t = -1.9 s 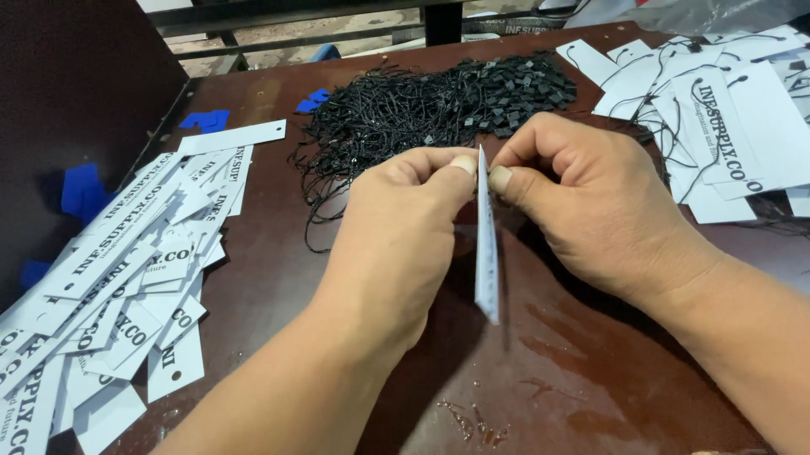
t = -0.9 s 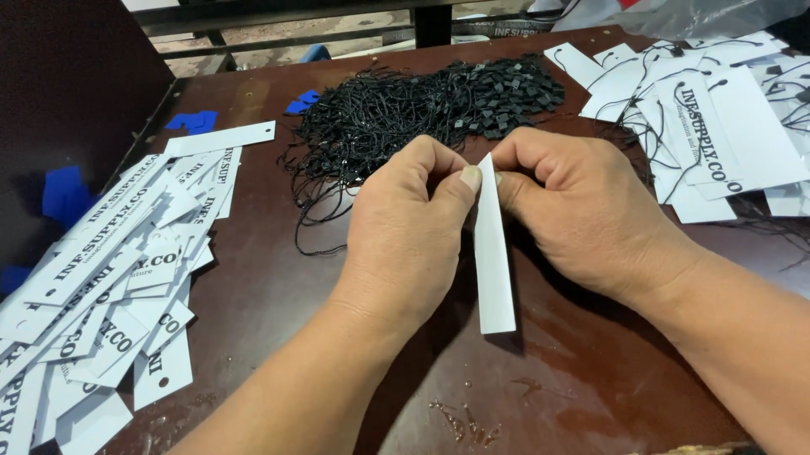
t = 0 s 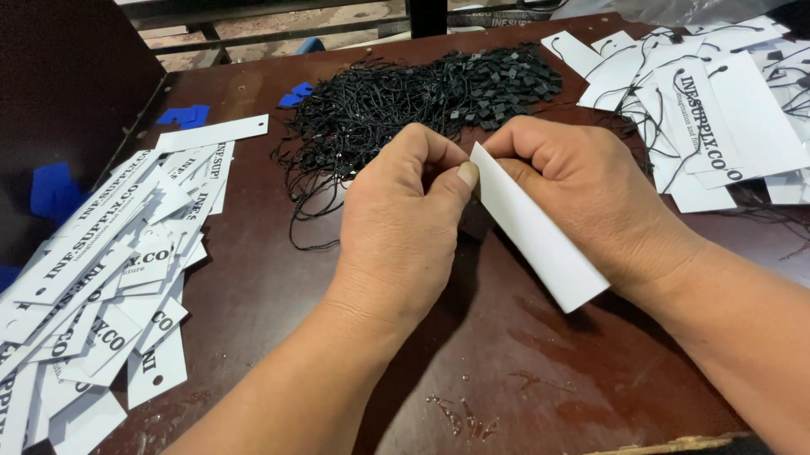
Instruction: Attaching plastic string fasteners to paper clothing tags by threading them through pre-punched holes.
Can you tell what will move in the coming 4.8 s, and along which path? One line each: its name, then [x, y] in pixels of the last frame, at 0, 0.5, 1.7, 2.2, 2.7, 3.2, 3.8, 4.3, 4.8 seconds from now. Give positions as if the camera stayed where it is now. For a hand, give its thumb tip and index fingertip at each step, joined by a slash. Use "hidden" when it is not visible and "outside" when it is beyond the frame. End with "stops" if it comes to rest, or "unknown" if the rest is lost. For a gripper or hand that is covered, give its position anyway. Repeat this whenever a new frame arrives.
white paper clothing tag: [532, 230] [523, 228] [531, 174] [563, 151] [555, 103] [636, 49] [658, 92] stops
black string fastener: hidden hidden [499, 116] [551, 96] [579, 54] hidden hidden hidden hidden
left hand: [464, 172]/[464, 182] [465, 165]/[467, 183] [351, 133]/[374, 130] [363, 137]/[343, 149] [405, 160]/[388, 188] [400, 154]/[386, 187] [358, 163]/[358, 163] [371, 169]/[375, 175] [391, 174]/[391, 174]
right hand: [482, 161]/[473, 182] [484, 159]/[477, 188] [528, 126]/[516, 138] [574, 97]/[603, 53] [578, 90]/[598, 46] [693, 31]/[696, 17] [481, 151]/[457, 153] [465, 160]/[471, 170] [482, 147]/[471, 141]

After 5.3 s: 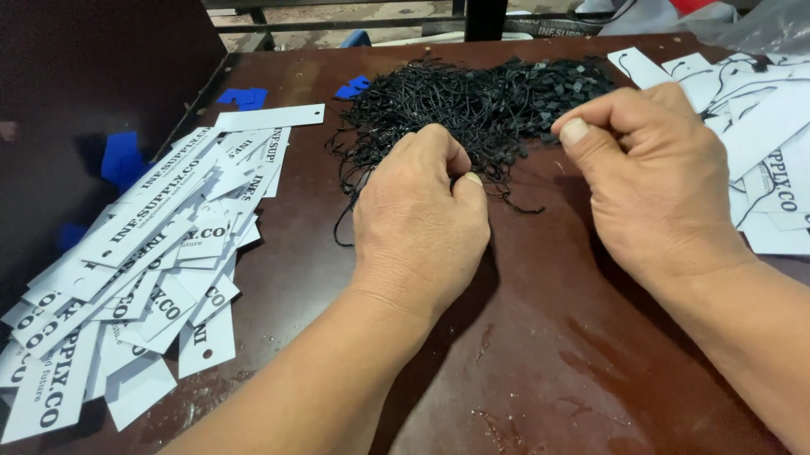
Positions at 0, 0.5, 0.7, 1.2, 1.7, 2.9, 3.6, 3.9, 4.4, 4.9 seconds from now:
black string fastener: [529, 150] [532, 144] [540, 165] [532, 179] [525, 193] [527, 142] [534, 131] [467, 223] [480, 239] [502, 241]
left hand: [457, 183]/[459, 183] [465, 185]/[463, 181] [482, 191]/[476, 177] [504, 205]/[548, 108] [508, 192]/[518, 192] [449, 141]/[448, 167] [439, 133]/[435, 165] [432, 149]/[446, 123] [485, 85]/[506, 64] [443, 191]/[448, 174]
right hand: [573, 127]/[558, 125] [567, 148]/[559, 145] [580, 141]/[555, 133] [563, 173]/[538, 153] [528, 188]/[548, 174] [603, 127]/[595, 109] [625, 112]/[643, 82] [570, 153]/[554, 117] [509, 234]/[491, 199] [536, 182]/[533, 182]

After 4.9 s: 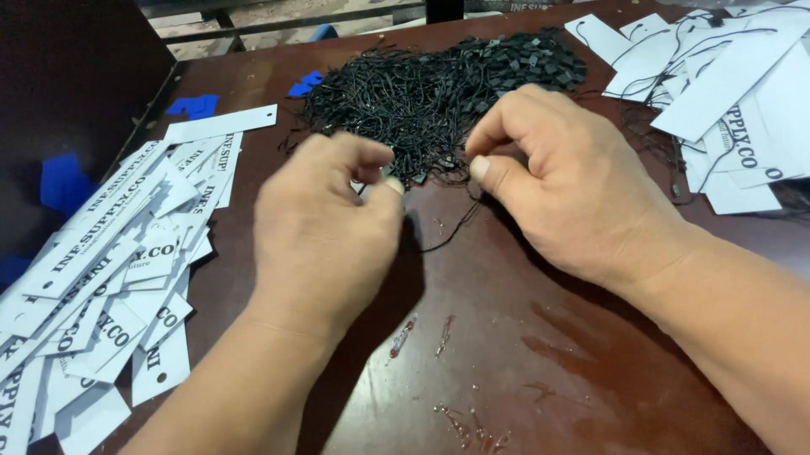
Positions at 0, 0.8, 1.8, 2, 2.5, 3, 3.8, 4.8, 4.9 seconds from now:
black string fastener: [453, 230] [436, 222] [481, 184] [484, 170] [491, 177] [517, 116] [495, 111] [466, 141] [464, 158]
left hand: [386, 183]/[391, 165] [345, 193]/[372, 170] [456, 165]/[459, 171] [481, 173]/[482, 139] [486, 173]/[474, 172] [450, 154]/[450, 160] [384, 132]/[385, 143] [372, 165]/[385, 152] [379, 167]/[395, 144]
right hand: [482, 165]/[480, 165] [488, 179]/[486, 187] [504, 134]/[483, 126] [492, 144]/[480, 140] [497, 138]/[486, 150] [589, 69]/[571, 67] [629, 80]/[614, 57] [566, 99]/[559, 83] [562, 103]/[555, 79]

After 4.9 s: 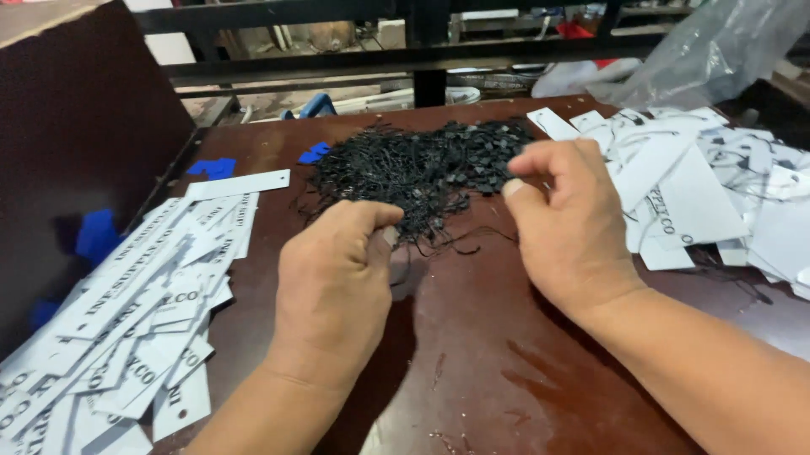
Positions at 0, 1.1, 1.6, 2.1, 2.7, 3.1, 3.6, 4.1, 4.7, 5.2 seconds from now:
white paper clothing tag: [130, 270] [130, 270] [130, 270] [130, 270] [159, 227] [128, 294] [301, 182] [445, 232] [441, 235] [458, 271]
black string fastener: [449, 227] [450, 245] [448, 243] [469, 248] [475, 251] [475, 252] [469, 253] [473, 255] [477, 257] [480, 251]
left hand: [383, 233]/[396, 215] [436, 245]/[444, 211] [441, 250]/[454, 228] [421, 230]/[429, 220] [164, 257]/[126, 256] [159, 252]/[134, 236] [303, 180]/[302, 152] [414, 170]/[419, 195] [433, 191]/[438, 181] [463, 222]/[484, 215]
right hand: [522, 188]/[516, 170] [455, 252]/[457, 254] [449, 259]/[456, 260] [486, 213]/[483, 225] [492, 216]/[492, 233] [491, 217]/[491, 234] [479, 226]/[478, 238] [476, 224]/[480, 237] [481, 221]/[484, 235] [483, 215]/[484, 231]

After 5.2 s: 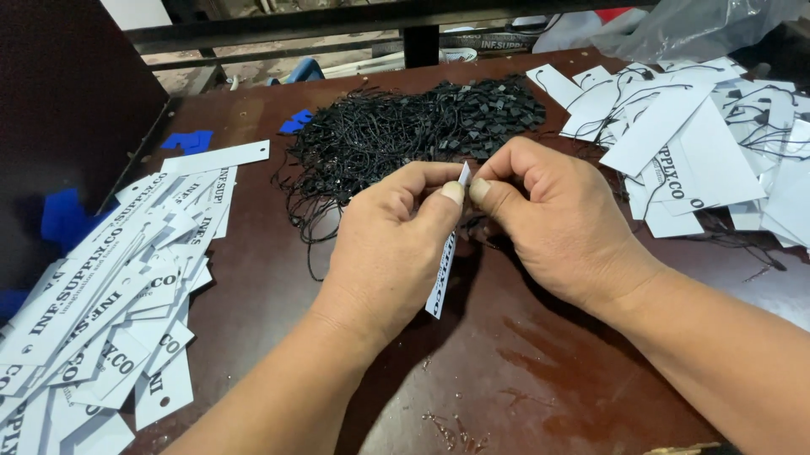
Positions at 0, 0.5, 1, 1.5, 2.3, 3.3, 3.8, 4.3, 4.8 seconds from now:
white paper clothing tag: [448, 246] [452, 239] [454, 236] [455, 235] [458, 245] [454, 252] [474, 253] [503, 268] [504, 264]
black string fastener: [473, 222] [472, 220] [474, 220] hidden hidden [475, 223] [461, 204] hidden hidden
left hand: [454, 192]/[478, 183] [458, 190]/[476, 184] [460, 192]/[480, 183] [459, 194]/[476, 178] [463, 196]/[478, 189] [462, 204]/[482, 192] [442, 191]/[473, 190] [453, 200]/[454, 220] [450, 197]/[448, 220]
right hand: [476, 183]/[479, 201] [477, 185]/[482, 206] [480, 182]/[489, 201] [480, 189]/[484, 208] [482, 187]/[484, 199] [477, 189]/[484, 205] [477, 192]/[476, 206] [464, 200]/[463, 222] [467, 200]/[464, 219]

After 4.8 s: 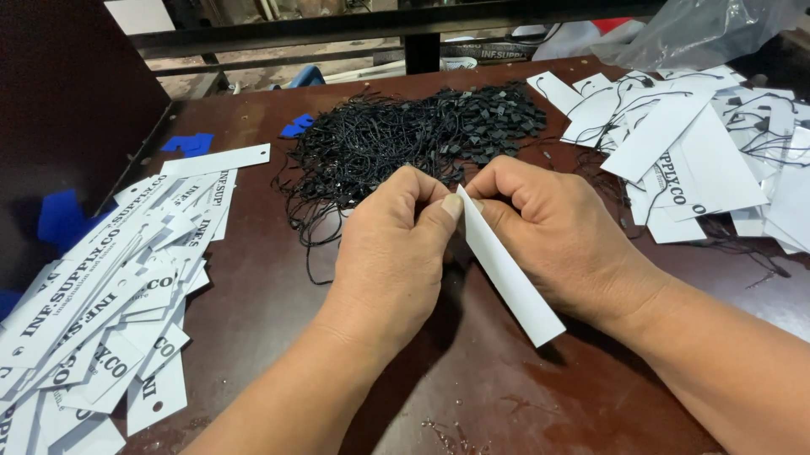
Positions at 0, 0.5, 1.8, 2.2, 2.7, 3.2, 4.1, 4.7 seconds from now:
white paper clothing tag: [506, 268] [489, 272] [523, 205] [576, 175] [673, 134] [690, 173] stops
black string fastener: hidden hidden [507, 149] [572, 122] [651, 77] [662, 131] stops
black string fastener: hidden hidden hidden hidden hidden hidden [474, 178] [475, 201]
left hand: [452, 201]/[450, 224] [452, 200]/[452, 218] [397, 190]/[393, 196] [436, 207]/[423, 224] [448, 221]/[438, 241] [445, 210]/[435, 236] [462, 219]/[460, 205] [474, 231]/[465, 233]
right hand: [469, 204]/[465, 223] [466, 202]/[468, 218] [528, 158]/[526, 164] [598, 121]/[608, 126] [687, 69]/[696, 49] [717, 64]/[720, 34] [493, 180]/[498, 186] [490, 179]/[476, 173]

